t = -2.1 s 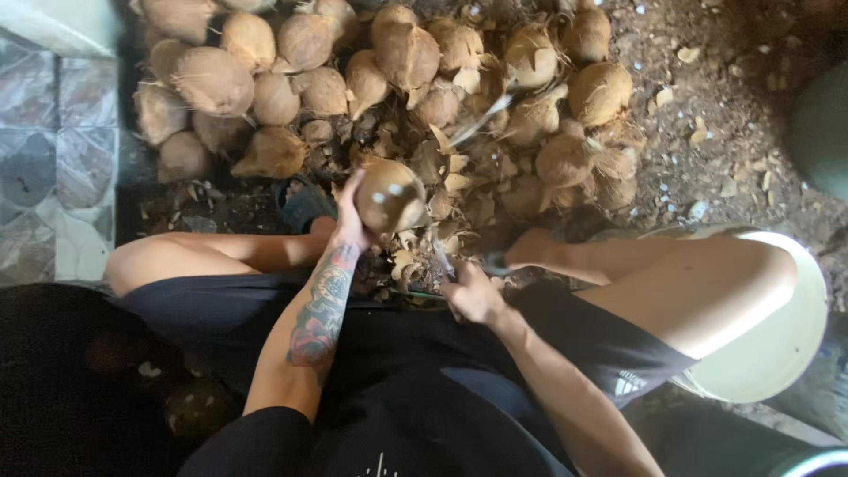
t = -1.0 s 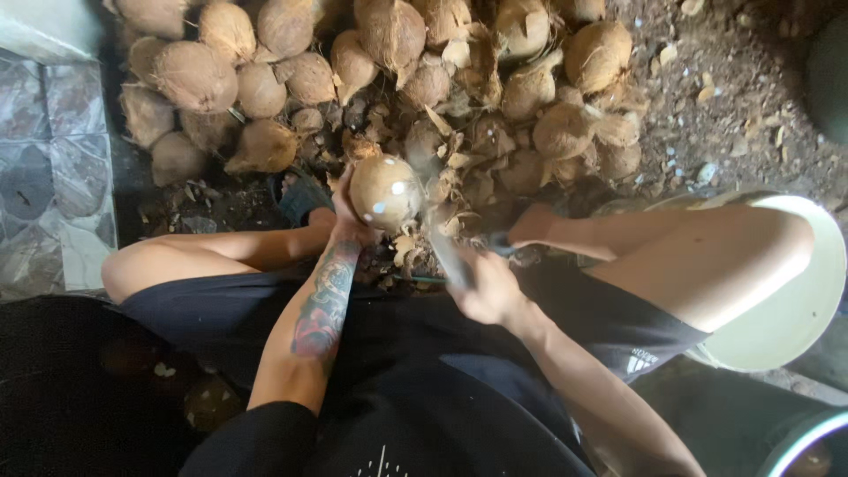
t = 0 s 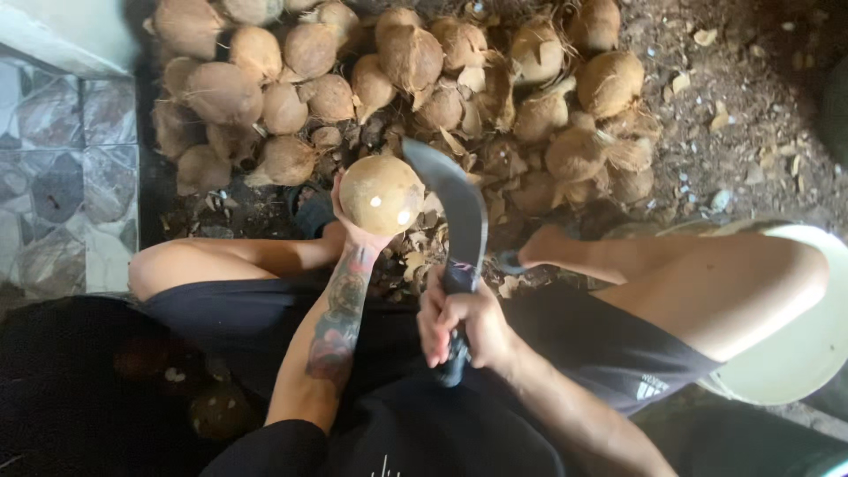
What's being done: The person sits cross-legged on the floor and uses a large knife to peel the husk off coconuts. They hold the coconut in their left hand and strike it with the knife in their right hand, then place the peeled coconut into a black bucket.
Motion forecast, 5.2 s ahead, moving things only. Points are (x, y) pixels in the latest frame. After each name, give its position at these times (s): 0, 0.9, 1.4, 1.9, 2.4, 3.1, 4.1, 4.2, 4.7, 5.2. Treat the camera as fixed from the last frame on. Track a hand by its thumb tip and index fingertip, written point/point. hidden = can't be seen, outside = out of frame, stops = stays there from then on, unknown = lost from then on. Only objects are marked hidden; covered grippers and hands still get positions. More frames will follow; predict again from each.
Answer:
large curved knife: (462, 225) (420, 234) (410, 237) (472, 262) (483, 244) hidden (449, 230) (433, 236) (462, 242) (454, 231)
left hand: (324, 188)/(350, 178) (328, 180)/(349, 169) (331, 179)/(352, 167) (356, 176)/(380, 174) (360, 175)/(389, 172) (340, 169)/(374, 164) (364, 175)/(378, 178) (367, 171)/(377, 176) (331, 167)/(372, 160) (358, 180)/(375, 179)
right hand: (436, 325)/(448, 310) (440, 290)/(446, 289) (436, 294)/(437, 278) (457, 303)/(452, 282) (458, 296)/(460, 286) (440, 277)/(448, 282) (446, 281)/(447, 280) (448, 295)/(445, 274) (454, 288)/(453, 289) (451, 278)/(467, 304)

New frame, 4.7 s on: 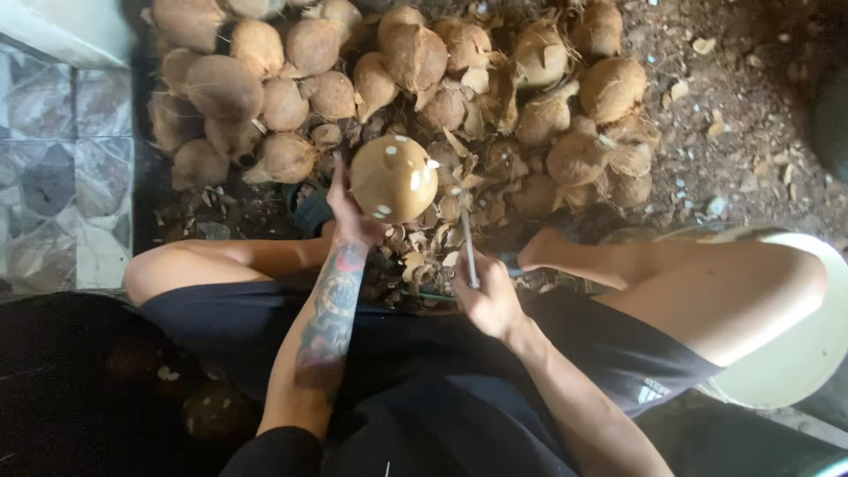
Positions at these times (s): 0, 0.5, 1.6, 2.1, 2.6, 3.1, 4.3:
large curved knife: (468, 238) (459, 227) (457, 227) (470, 223) (471, 164) (488, 105) (457, 120)
smooth coconut with white spots: (392, 179) (395, 194) (400, 198) (400, 209) (400, 217) (398, 220) outside
left hand: (337, 160)/(377, 153) (363, 174)/(380, 173) (382, 169)/(393, 171) (371, 171)/(392, 177) (378, 185)/(396, 195) (375, 185)/(388, 190) outside
right hand: (459, 284)/(459, 285) (456, 274)/(472, 301) (445, 277)/(457, 270) (468, 257)/(474, 264) (464, 205)/(478, 189) (486, 145)/(499, 130) outside

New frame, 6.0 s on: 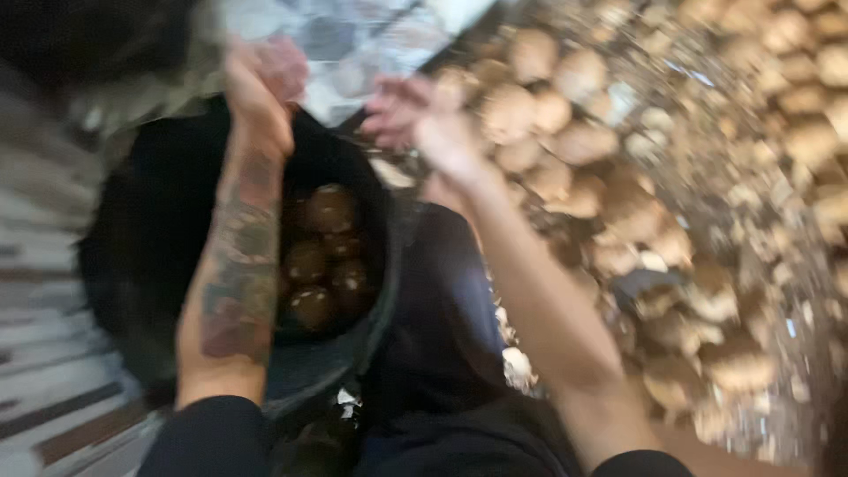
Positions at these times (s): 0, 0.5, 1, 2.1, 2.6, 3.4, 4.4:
large curved knife: (636, 286) (636, 286) (613, 282) (685, 354) (605, 385) (664, 364) outside
brown fibrous coconut: (582, 284) (582, 284) (576, 285) (569, 259) (550, 297) (558, 335) (542, 286)
left hand: (253, 41)/(292, 63) (624, 213)/(616, 221) (577, 295)/(565, 275) (566, 223)/(571, 231) (570, 261)/(552, 273) (570, 333)/(580, 318) (534, 264)/(544, 259)
right hand: (392, 116)/(381, 90) (741, 319)/(727, 317) (592, 332)/(600, 321) (625, 361)/(629, 362) (575, 407)/(576, 405) (598, 367)/(617, 367) (814, 453)/(832, 462)

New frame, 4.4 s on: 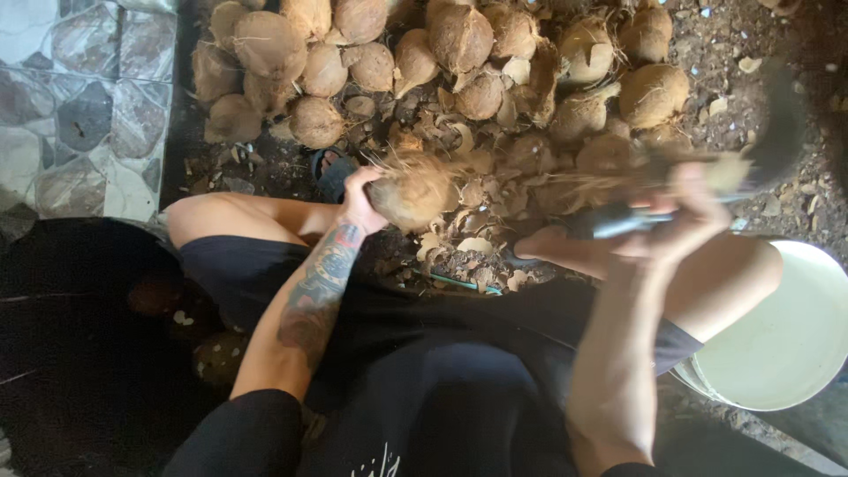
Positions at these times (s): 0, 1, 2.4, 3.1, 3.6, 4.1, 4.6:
large curved knife: (749, 172) (543, 202) (532, 348) (481, 270) (600, 338) (596, 269) (514, 211)
left hand: (385, 178)/(399, 164) (377, 157)/(403, 157) (420, 210)/(392, 172) (386, 165)/(395, 168) (387, 167)/(405, 166) (397, 165)/(415, 162) (388, 157)/(407, 159)
right hand: (665, 171)/(679, 169) (478, 245)/(484, 246) (462, 319)/(462, 325) (456, 302)/(469, 300) (481, 297)/(485, 293) (486, 292)/(490, 301) (496, 277)/(494, 291)

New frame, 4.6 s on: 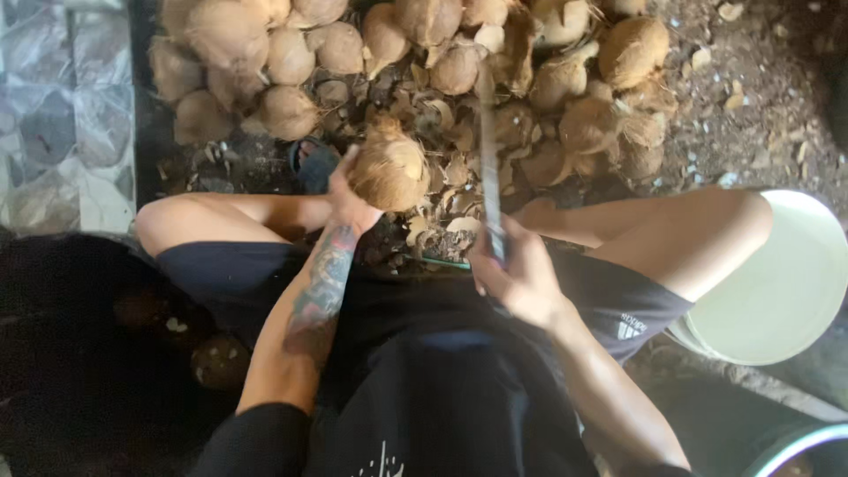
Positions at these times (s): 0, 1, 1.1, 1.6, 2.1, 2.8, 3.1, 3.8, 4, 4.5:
large curved knife: (490, 186) (455, 226) (455, 208) (459, 226) (462, 241) (522, 216) (565, 198) (596, 273) (543, 255) (436, 219)
left hand: (359, 144)/(379, 144) (359, 146)/(385, 150) (357, 150)/(385, 155) (334, 159)/(356, 144) (349, 151)/(367, 147) (335, 148)/(361, 135) (342, 142)/(362, 130) (334, 156)/(364, 137) (320, 158)/(355, 136) (358, 153)/(377, 149)
right hand: (477, 256)/(477, 270) (453, 270)/(461, 294) (459, 267)/(466, 283) (452, 266)/(456, 285) (454, 269)/(453, 265) (453, 268)/(459, 283) (475, 264)/(480, 275) (454, 256)/(460, 261) (452, 269)/(457, 290) (455, 270)/(462, 278)

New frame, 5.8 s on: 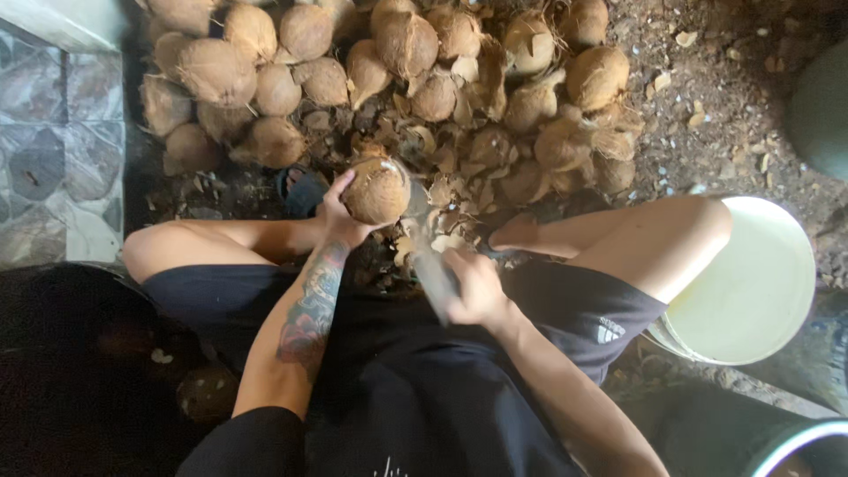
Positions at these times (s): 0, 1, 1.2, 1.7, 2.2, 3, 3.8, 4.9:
large curved knife: (428, 262) (563, 231) (429, 232) (560, 301) (492, 200) (421, 237) (491, 214) (449, 236)
left hand: (350, 170)/(365, 173) (347, 174)/(358, 168) (338, 175)/(350, 170) (347, 174)/(360, 172) (351, 160)/(359, 170) (348, 171)/(365, 155) (343, 158)/(367, 156) (354, 174)/(371, 176)
right hand: (431, 281)/(433, 265) (454, 276)/(458, 284) (436, 277)/(443, 287) (445, 284)/(447, 286) (463, 275)/(463, 281) (426, 307)/(433, 317) (454, 292)/(458, 301) (447, 287)/(456, 301)

